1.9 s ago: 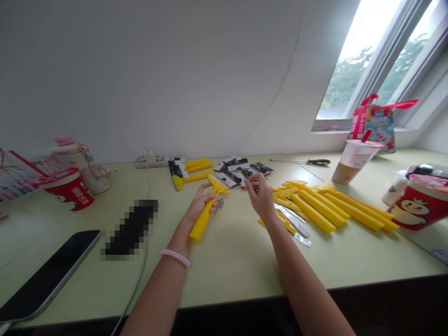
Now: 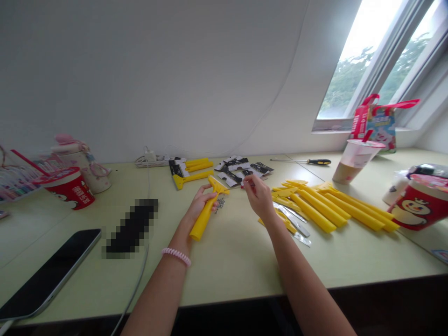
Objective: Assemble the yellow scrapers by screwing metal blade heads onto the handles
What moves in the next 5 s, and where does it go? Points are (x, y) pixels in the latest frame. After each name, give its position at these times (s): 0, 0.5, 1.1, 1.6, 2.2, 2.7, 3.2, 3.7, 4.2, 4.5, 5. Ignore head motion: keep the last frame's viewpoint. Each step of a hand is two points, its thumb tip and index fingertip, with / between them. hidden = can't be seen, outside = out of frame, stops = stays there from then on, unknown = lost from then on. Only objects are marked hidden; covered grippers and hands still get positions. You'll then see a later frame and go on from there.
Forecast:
yellow scraper: (206, 211) (206, 210) (207, 210) (208, 209) (207, 205) (202, 204) (202, 201) (202, 201) (204, 193) (208, 191) (217, 189)
black and white cardboard sleeve: hidden hidden hidden hidden hidden (248, 176) (248, 176) (249, 169) (245, 186) (233, 196) (239, 196)
left hand: (218, 195)/(213, 186) (218, 195)/(213, 186) (219, 194)/(213, 185) (219, 193)/(213, 184) (213, 191)/(205, 183) (204, 187)/(197, 181) (202, 185)/(202, 186) (201, 184)/(204, 182) (192, 182)/(195, 178) (201, 182)/(197, 179) (213, 185)/(204, 179)
right hand: (245, 182)/(243, 183) (245, 182)/(243, 184) (245, 182)/(245, 187) (244, 182)/(242, 185) (245, 182)/(240, 180) (239, 195)/(235, 195) (246, 184)/(247, 183) (250, 176)/(248, 172) (256, 177)/(253, 172) (242, 183)/(240, 181) (241, 179)/(243, 181)

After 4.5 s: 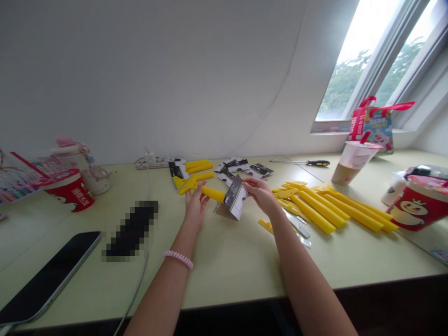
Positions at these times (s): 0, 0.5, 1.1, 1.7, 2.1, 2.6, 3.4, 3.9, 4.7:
yellow scraper: (209, 192) (217, 191) (239, 205) (248, 207) (234, 190) (202, 182) (209, 172) stops
black and white cardboard sleeve: (234, 198) (239, 198) (229, 195) (231, 196) (210, 186) (185, 189) (190, 196) stops
yellow scraper: (199, 177) (199, 177) (199, 177) (199, 177) (199, 177) (199, 177) (196, 169) (185, 154) (218, 178)
black and white cardboard sleeve: (227, 177) (227, 177) (227, 177) (227, 177) (227, 177) (227, 177) (233, 174) (237, 163) (242, 187)
left hand: (202, 184)/(197, 181) (214, 187)/(205, 181) (227, 195)/(224, 190) (225, 194)/(224, 181) (205, 192)/(206, 181) (186, 195)/(186, 188) (183, 178)/(175, 181) (171, 162)/(166, 161) (206, 176)/(204, 173)
right hand: (243, 185)/(241, 182) (241, 181)/(244, 183) (238, 183)/(242, 186) (241, 181)/(243, 182) (264, 172)/(258, 169) (254, 178)/(248, 177) (230, 182)/(238, 183) (240, 172)/(243, 175) (252, 177)/(249, 182)

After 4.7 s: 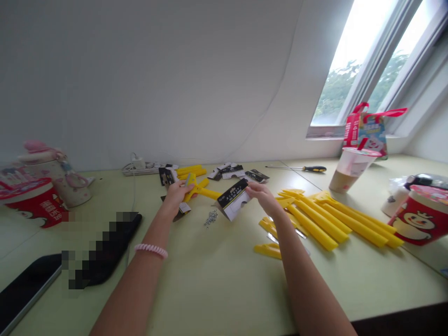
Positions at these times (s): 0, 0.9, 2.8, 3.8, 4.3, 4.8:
yellow scraper: (202, 186) (202, 186) (202, 186) (194, 190) (193, 193) (194, 180)
black and white cardboard sleeve: (181, 209) (181, 209) (181, 209) (179, 209) (173, 215) (167, 187)
yellow scraper: (204, 192) (211, 196) (188, 173) (190, 177) stops
black and white cardboard sleeve: (234, 199) (238, 207) (168, 181) stops
left hand: (195, 185)/(193, 182) (198, 188)/(197, 186) (166, 182)/(162, 177) (187, 201)/(180, 199) (180, 203)/(177, 200) (182, 184)/(182, 181)
right hand: (246, 187)/(243, 192) (243, 189)/(245, 196) (234, 186)/(230, 186) (229, 195)/(227, 198) (229, 195)/(227, 198) (234, 194)/(231, 197)

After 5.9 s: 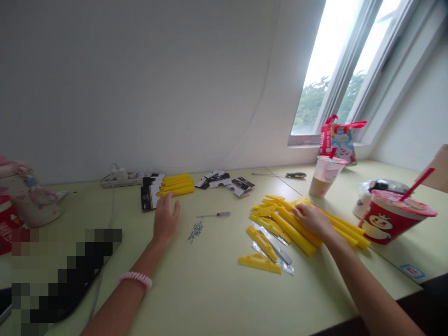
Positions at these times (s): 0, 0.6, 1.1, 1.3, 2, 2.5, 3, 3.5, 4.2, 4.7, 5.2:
yellow scraper handle: (304, 227) (187, 234) (177, 240) (179, 243) (182, 248) (187, 257) (187, 257) (186, 259) (182, 265) stops
metal scraper blade: (279, 248) (279, 248) (279, 248) (280, 251) (263, 215) (216, 210) (204, 207) (203, 209) (201, 214) (216, 206) (208, 220)
left hand: (178, 201)/(177, 193) (179, 202)/(185, 200) (181, 207)/(183, 206) (187, 210)/(189, 209) (192, 212)/(194, 212) (206, 219)/(210, 219) (205, 220)/(211, 219) (206, 222)/(211, 221) (203, 216)/(207, 226) (207, 219)/(209, 228) (208, 223)/(211, 228)
right hand: (294, 207)/(296, 215) (189, 226)/(189, 226) (262, 220)/(263, 219) (268, 232)/(268, 231) (258, 206)/(258, 212) (217, 198)/(219, 199) (212, 213)/(212, 211) (210, 215)/(208, 212) (203, 220)/(201, 217) (215, 204)/(214, 205) (208, 219)/(204, 216)

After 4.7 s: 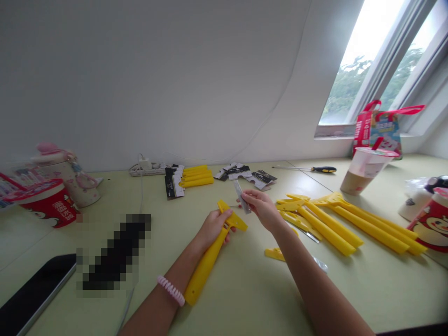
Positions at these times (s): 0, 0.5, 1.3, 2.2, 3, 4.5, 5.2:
metal scraper blade: (242, 197) (234, 210) (233, 211) (218, 205) (215, 202) (216, 205) (223, 209)
yellow plastic clamp plate: (275, 254) (275, 254) (275, 254) (275, 254) (275, 254) (283, 253) (236, 200)
left hand: (233, 209)/(234, 218) (234, 213)/(236, 218) (231, 208)/(234, 218) (212, 200)/(209, 204) (208, 201)/(208, 202) (212, 203)/(210, 205) (218, 205)/(216, 206)
right hand: (241, 194)/(239, 196) (235, 209)/(229, 206) (233, 209)/(233, 213) (230, 210)/(232, 218) (237, 200)/(233, 204) (286, 257)/(284, 254) (237, 203)/(234, 193)

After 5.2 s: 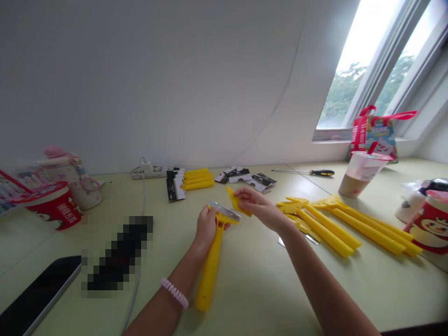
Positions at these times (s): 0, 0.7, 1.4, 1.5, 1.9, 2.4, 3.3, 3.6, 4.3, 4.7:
yellow scraper handle: (213, 255) (211, 255) (212, 254) (212, 254) (213, 255) (215, 259) (214, 253) (211, 252) (210, 251) (208, 246)
yellow plastic clamp plate: (238, 202) (225, 213) (225, 213) (225, 213) (224, 214) (223, 215) (228, 214) (227, 214) (230, 213) (224, 208)
left hand: (220, 207)/(217, 209) (220, 207)/(218, 209) (220, 208)/(219, 209) (220, 208)/(220, 209) (215, 204)/(220, 208) (213, 206)/(217, 208) (226, 206)/(227, 211) (224, 208)/(227, 214) (231, 214)/(231, 216) (223, 209)/(223, 211)
right hand: (239, 205)/(235, 196) (229, 214)/(229, 214) (231, 213)/(228, 215) (230, 213)/(228, 215) (229, 214)/(227, 216) (229, 214)/(226, 212) (231, 212)/(229, 208) (231, 214)/(228, 209) (234, 211)/(230, 204) (236, 206)/(232, 200)

